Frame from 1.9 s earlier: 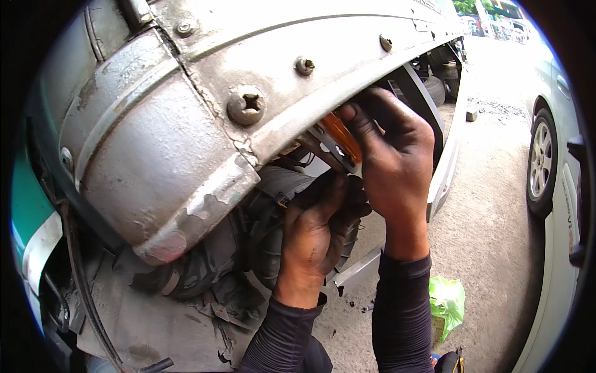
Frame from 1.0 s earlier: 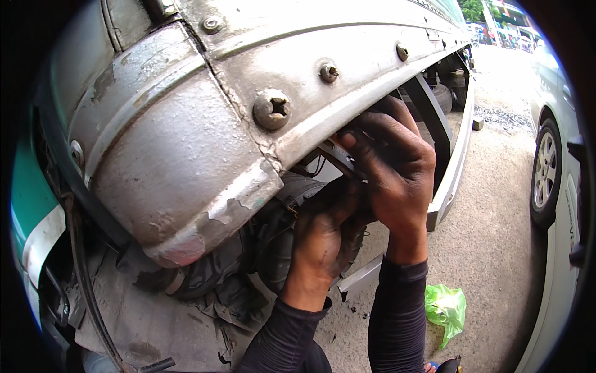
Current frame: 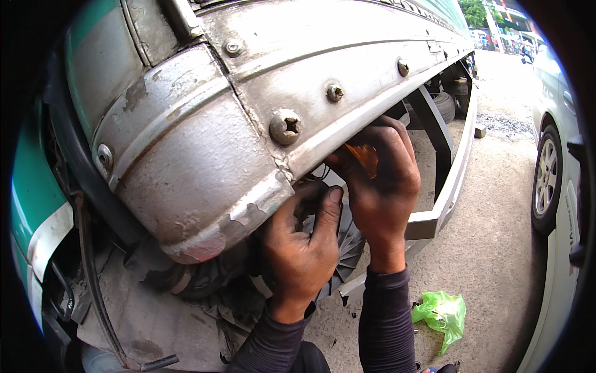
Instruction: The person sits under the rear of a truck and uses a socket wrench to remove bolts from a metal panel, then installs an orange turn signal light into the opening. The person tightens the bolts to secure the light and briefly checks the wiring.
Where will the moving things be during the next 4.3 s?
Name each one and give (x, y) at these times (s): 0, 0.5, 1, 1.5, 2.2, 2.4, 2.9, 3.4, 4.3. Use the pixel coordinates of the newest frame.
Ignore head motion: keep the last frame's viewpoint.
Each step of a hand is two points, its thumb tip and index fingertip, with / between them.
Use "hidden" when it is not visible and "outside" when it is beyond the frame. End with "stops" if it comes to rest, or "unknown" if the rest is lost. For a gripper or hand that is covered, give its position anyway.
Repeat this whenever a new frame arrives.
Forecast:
left hand: (333, 194)/(313, 170) (307, 175)/(309, 163) (319, 158)/(317, 140) (317, 160)/(316, 140) (308, 164)/(308, 141) (323, 177)/(315, 158) (311, 185)/(295, 166) (319, 176)/(315, 152) (316, 160)/(319, 128)
right hand: (338, 154)/(348, 137) (348, 172)/(344, 145) (357, 167)/(352, 140) (358, 169)/(352, 140) (350, 181)/(342, 148) (343, 197)/(344, 159) (341, 195)/(338, 159) (347, 189)/(344, 152) (347, 148)/(354, 124)

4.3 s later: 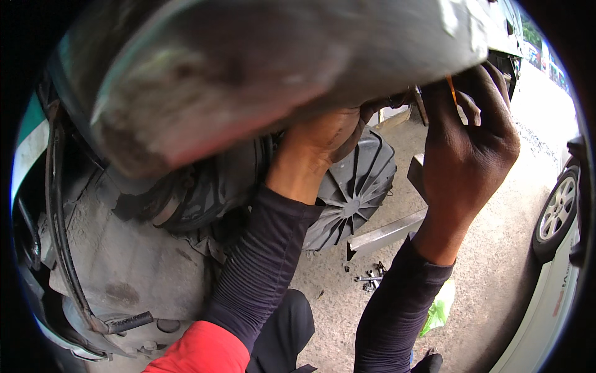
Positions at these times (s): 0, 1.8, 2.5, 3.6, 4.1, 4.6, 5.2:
orange turn signal light: (452, 91) (445, 118) (441, 114) stops
left hand: (378, 79)/(385, 47) (401, 79)/(409, 66) (382, 58)/(395, 67) (394, 78)/(398, 58) (391, 77)/(398, 55) (389, 73)/(393, 47) (388, 62)/(387, 46)
right hand: (426, 75)/(441, 53) (444, 77)/(445, 68) (441, 73)/(438, 58) (438, 75)/(441, 57) (438, 75)/(439, 58) (437, 73)/(438, 59) (440, 77)/(436, 61)

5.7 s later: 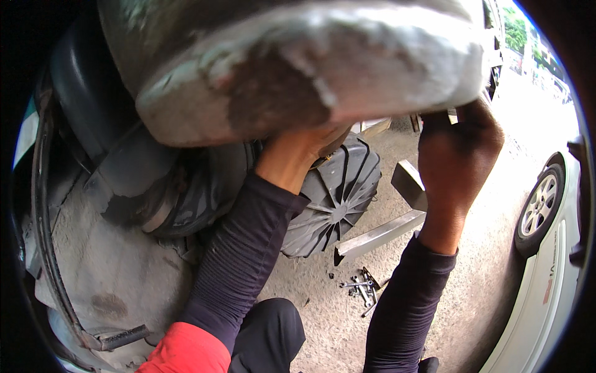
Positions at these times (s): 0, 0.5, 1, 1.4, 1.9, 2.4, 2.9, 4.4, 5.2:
orange turn signal light: (425, 110) (425, 97) (418, 92) (414, 91) (419, 90) (418, 90) (409, 84) (414, 95) (421, 84)
left hand: (377, 77)/(392, 64) (355, 95)/(352, 67) (350, 84)/(348, 60) (347, 88)/(349, 59) (352, 87)/(344, 42) (351, 89)/(340, 47) (353, 91)/(341, 43) (334, 87)/(333, 47) (355, 81)/(356, 56)
right hand: (423, 89)/(425, 83) (401, 103)/(425, 68) (398, 109)/(421, 69) (396, 104)/(415, 64) (426, 128)/(421, 64) (418, 129)/(422, 66) (409, 129)/(422, 94) (419, 138)/(426, 110) (411, 108)/(420, 80)

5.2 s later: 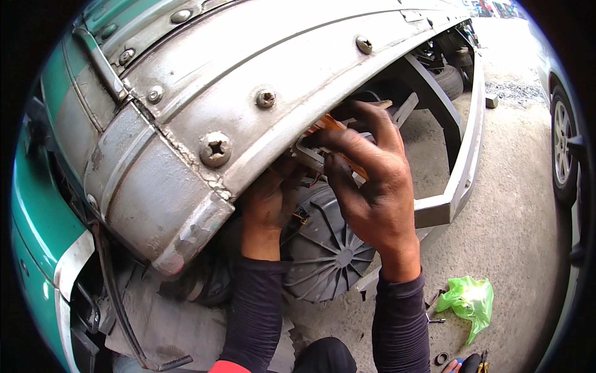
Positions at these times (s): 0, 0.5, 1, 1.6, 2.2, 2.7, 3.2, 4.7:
orange turn signal light: (333, 135) (340, 144) (345, 144) (336, 136) (271, 98) (235, 100) (207, 104) (343, 150)
left hand: (286, 161)/(285, 135) (278, 159)/(291, 138) (281, 156)/(302, 143) (284, 150)/(292, 131) (402, 326)/(403, 320) (406, 308)/(405, 302) (413, 300)/(406, 296) (303, 162)/(302, 151)
right hand: (337, 160)/(327, 134) (378, 177)/(324, 145) (367, 177)/(325, 143) (359, 174)/(329, 138) unknown

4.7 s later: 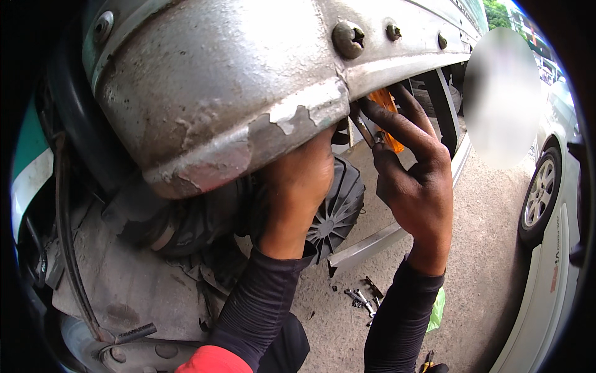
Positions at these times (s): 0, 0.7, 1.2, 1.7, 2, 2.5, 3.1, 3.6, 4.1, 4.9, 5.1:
orange turn signal light: (385, 117) (372, 112) (391, 119) (386, 125) (387, 123) (389, 118) (394, 121) (389, 128) (391, 125) (394, 127) (387, 124)
Y-shaped socket wrench: (374, 311) (374, 311) (374, 311) (374, 311) (382, 312) (377, 314) (477, 150) (442, 123) (434, 107) (434, 112) (424, 103)
left hand: (332, 116)/(333, 105) (345, 124)/(332, 98) (365, 112)/(348, 92) (348, 132)/(360, 105) (361, 142)/(353, 130) (374, 116)/(368, 109) (375, 110)/(362, 101) (371, 116)/(345, 95) (370, 113)/(351, 103) (375, 114)/(358, 103) (367, 110)/(346, 95)
right hand: (384, 151)/(368, 102) (371, 154)/(363, 109) (387, 141)/(379, 96) (453, 206)/(450, 197) (385, 312)/(386, 307) (373, 319)/(373, 314) (464, 165)/(445, 117) (417, 121)/(405, 102) (438, 129)/(424, 88) (467, 122)/(471, 98) (433, 127)/(446, 126)

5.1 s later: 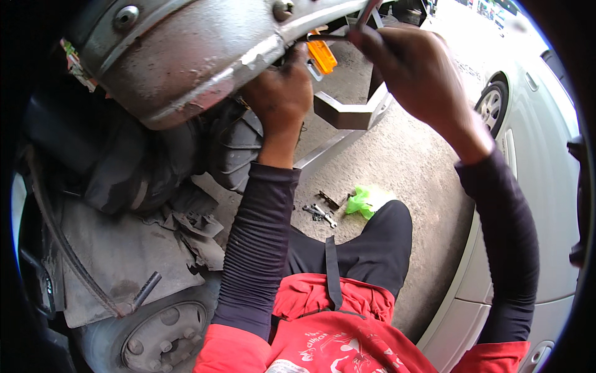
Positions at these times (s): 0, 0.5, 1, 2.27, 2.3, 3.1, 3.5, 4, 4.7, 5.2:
Y-shaped socket wrench: (354, 36) (370, 51) (374, 34) (385, 40) (378, 42) (371, 31) (370, 37) (371, 48) (367, 46) (361, 48)
left hand: (302, 45)/(283, 33) (303, 44)/(288, 35) (289, 53)/(276, 41) (288, 55)/(280, 49) (289, 55)/(280, 49) (299, 47)/(285, 39) (304, 46)/(285, 38) (303, 44)/(287, 37) (307, 45)/(288, 32) (304, 41)/(286, 28)
right hand: (361, 55)/(374, 54) (366, 49)/(364, 50) (363, 59)/(376, 44) (369, 47)/(380, 51) (364, 50)/(375, 52) (358, 55)/(374, 61) (354, 48)/(365, 34) (366, 53)/(362, 45) (353, 46)/(370, 59) (358, 69)/(362, 53)

